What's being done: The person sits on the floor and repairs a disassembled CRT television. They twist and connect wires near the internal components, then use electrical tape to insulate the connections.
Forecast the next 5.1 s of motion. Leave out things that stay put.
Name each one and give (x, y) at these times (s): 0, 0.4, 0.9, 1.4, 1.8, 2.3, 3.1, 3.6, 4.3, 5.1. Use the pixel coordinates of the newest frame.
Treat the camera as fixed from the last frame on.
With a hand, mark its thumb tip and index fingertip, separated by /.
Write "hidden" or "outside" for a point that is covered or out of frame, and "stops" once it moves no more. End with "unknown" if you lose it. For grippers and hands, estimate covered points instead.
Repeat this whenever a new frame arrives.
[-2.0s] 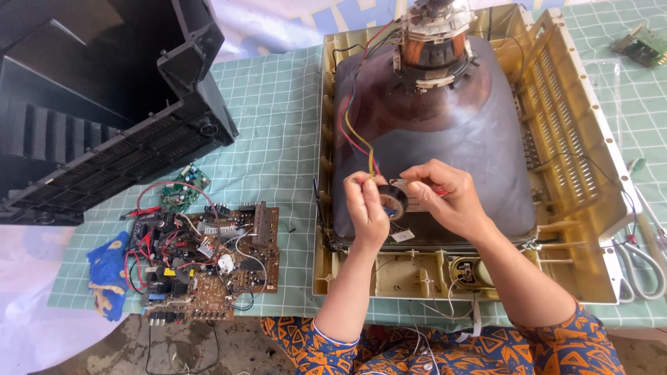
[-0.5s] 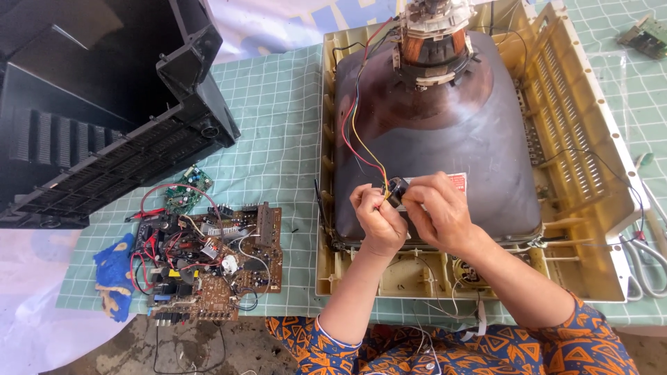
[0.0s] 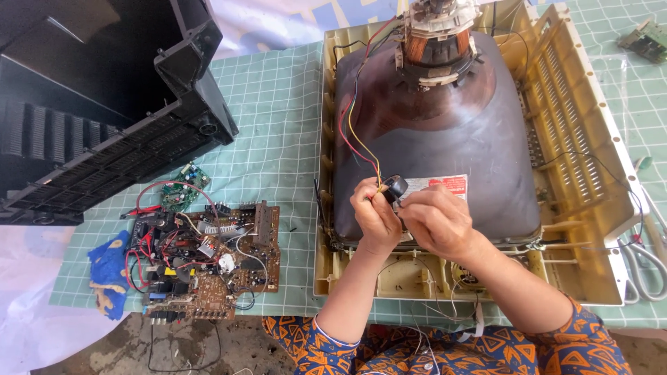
roll of black electrical tape: (394, 189) (393, 188) (396, 188) (383, 204) (385, 199) (391, 200) (392, 197) (380, 193) (401, 204) (387, 198)
bundle of colored wires with white connector: (376, 173) (373, 173) (384, 174) (365, 169) (370, 169) (375, 167) (370, 162) stops
left hand: (376, 199)/(379, 197) (372, 195)/(375, 190) (378, 194)/(381, 190) (364, 182)/(368, 189) (372, 183)/(374, 186) (376, 183)/(377, 184) (376, 180)/(378, 188) (363, 175)/(367, 188) (378, 181)/(382, 191) (368, 178)/(373, 189)
right hand: (403, 208)/(403, 212) (422, 207)/(418, 193) (401, 190)/(403, 186) (377, 183)/(382, 185) (381, 183)/(380, 184) (382, 181)/(380, 186) (379, 173)/(377, 172) (372, 171)/(365, 170) (380, 165)/(373, 161) (376, 179)/(376, 175)

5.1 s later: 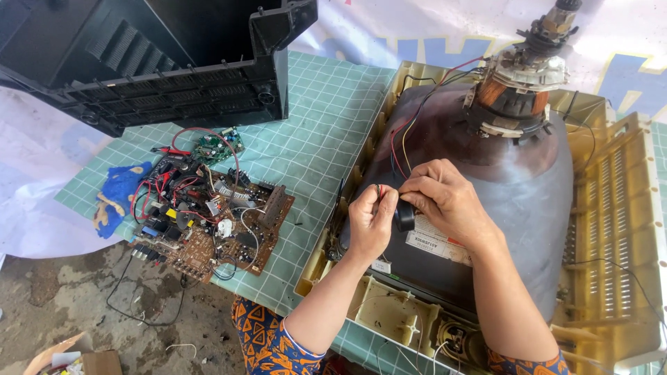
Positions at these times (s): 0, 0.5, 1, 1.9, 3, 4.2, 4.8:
roll of black electrical tape: (404, 217) (408, 205) (408, 201) (415, 210) (409, 208) (391, 230) (397, 234)
bundle of colored wires with white connector: (400, 174) (402, 171) (403, 168) (409, 176) (402, 174) (395, 193) (394, 200)
left hand: (393, 191)/(394, 204) (400, 190)/(400, 189) (390, 188)/(395, 181) (409, 197)/(408, 188) (384, 184)/(377, 166) (391, 205)/(385, 217) (391, 215)/(387, 222)
right hand: (402, 194)/(402, 190) (408, 187)/(410, 187) (416, 180)/(416, 184) (419, 185)/(421, 190) (418, 186)/(421, 191) (397, 211)/(400, 209) (404, 215)/(403, 216)

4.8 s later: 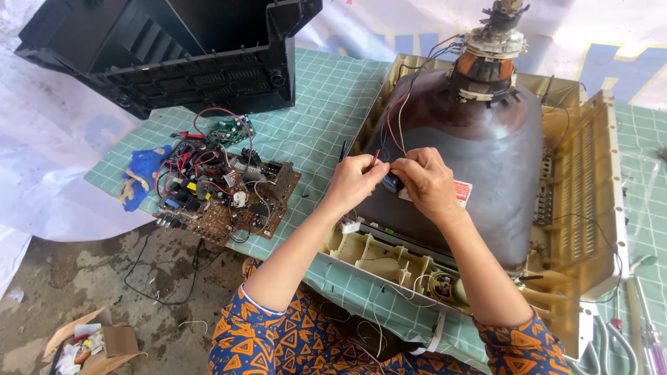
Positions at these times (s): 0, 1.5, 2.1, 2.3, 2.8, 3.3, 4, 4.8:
roll of black electrical tape: (392, 182) (394, 184) (389, 189) (390, 187) (389, 172) (392, 178) (388, 142) (385, 151)
bundle of colored wires with white connector: (389, 154) (387, 153) (389, 153) (389, 151) (389, 143) (386, 148) (373, 157) (375, 160)
left hand: (387, 167)/(383, 175) (387, 171)/(389, 174) (387, 172)/(387, 175) (385, 171)/(385, 174) (379, 171)/(384, 170) (379, 169)/(384, 170) (374, 164)/(372, 165) (375, 173)/(372, 174)
right hand: (397, 167)/(397, 167) (397, 167)/(397, 157) (394, 170)/(394, 168) (399, 165)/(394, 161) (393, 155)/(397, 169) (389, 157)/(393, 173) (393, 158)/(395, 159) (382, 168)/(387, 167)

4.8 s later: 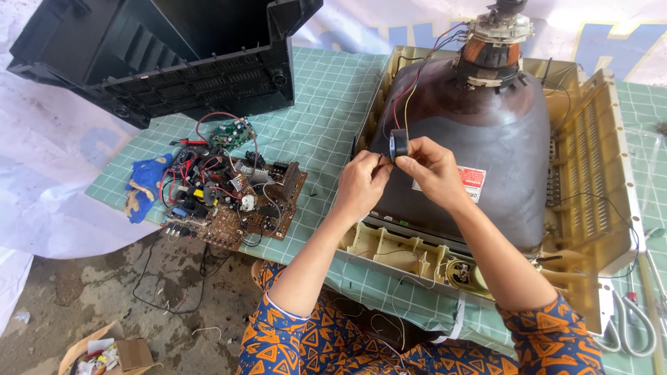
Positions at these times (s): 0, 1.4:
roll of black electrical tape: (398, 144) (398, 166)
bundle of colored wires with white connector: (389, 153) (402, 136)
left hand: (389, 166)/(386, 168) (385, 142)/(391, 144)
right hand: (397, 160)/(402, 159) (402, 191)/(404, 186)

